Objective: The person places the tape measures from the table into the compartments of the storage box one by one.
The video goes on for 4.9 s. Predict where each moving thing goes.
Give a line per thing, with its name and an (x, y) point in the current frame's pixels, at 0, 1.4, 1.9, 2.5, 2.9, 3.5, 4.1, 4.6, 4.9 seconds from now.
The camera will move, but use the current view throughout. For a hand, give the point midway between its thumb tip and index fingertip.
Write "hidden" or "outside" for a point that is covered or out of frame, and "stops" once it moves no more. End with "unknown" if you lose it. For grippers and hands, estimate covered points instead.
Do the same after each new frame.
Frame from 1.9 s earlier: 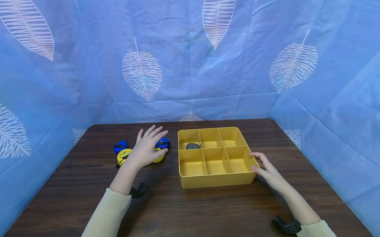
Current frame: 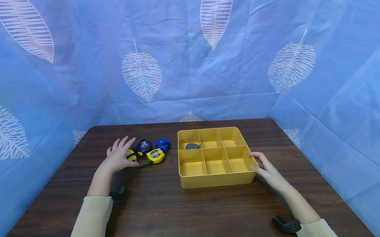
yellow tape measure with black strap: (128, 157) (128, 156) (129, 157) (128, 158) (129, 157) (129, 157) (127, 153) (127, 150) (129, 149)
left hand: (141, 150) (137, 155) (138, 156) (138, 157) (137, 157) (137, 155) (135, 151) (135, 148) (137, 148)

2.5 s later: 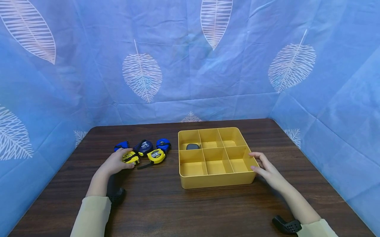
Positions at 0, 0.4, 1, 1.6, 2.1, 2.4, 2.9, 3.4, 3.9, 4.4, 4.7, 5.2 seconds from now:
yellow tape measure with black strap: (129, 158) (129, 158) (129, 157) (128, 153) (128, 150) (129, 149) (133, 148) (136, 146) (140, 146) (146, 147) (149, 148) (156, 150)
left hand: (138, 157) (138, 157) (138, 156) (136, 151) (136, 149) (137, 148) (141, 146) (144, 145) (149, 145) (154, 146) (157, 147) (165, 150)

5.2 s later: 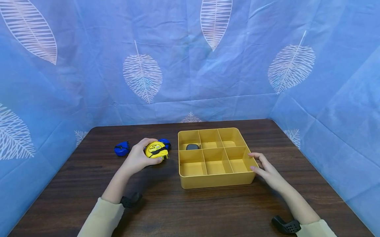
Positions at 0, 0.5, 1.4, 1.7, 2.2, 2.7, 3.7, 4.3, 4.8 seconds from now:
yellow tape measure with black strap: (156, 150) (160, 151) (171, 149) (177, 149) (185, 152) (190, 154) (193, 160) (193, 163) (193, 165)
left hand: (165, 150) (169, 150) (180, 148) (186, 149) (194, 152) (199, 154) (201, 160) (202, 161) (202, 164)

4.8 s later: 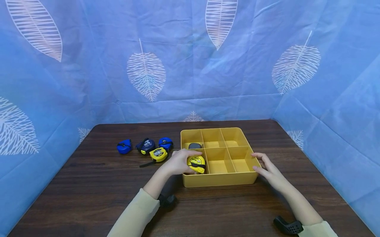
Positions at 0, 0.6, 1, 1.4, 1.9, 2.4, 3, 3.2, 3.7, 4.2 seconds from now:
left hand: (205, 163) (202, 167) (200, 166) (202, 165) (202, 166) (204, 166) (202, 159) (202, 156) (200, 153) (196, 146)

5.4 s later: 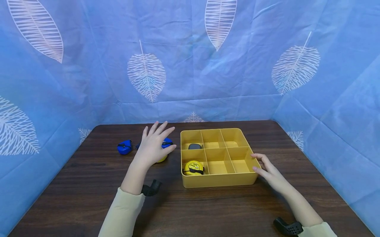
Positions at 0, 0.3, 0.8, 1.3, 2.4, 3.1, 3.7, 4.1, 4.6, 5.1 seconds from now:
left hand: (180, 136) (173, 134) (161, 130) unknown

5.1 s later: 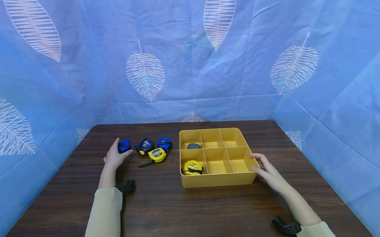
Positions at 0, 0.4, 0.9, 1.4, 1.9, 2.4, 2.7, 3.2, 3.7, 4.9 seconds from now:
blue tape measure with black strap: (124, 147) (125, 147) (125, 148) (125, 148) (124, 148) (123, 146) (124, 145) (124, 143) (126, 139) (133, 135)
left hand: (128, 144) (129, 146) (129, 147) (129, 148) (128, 147) (127, 144) (127, 143) (128, 142) (130, 138) (137, 134)

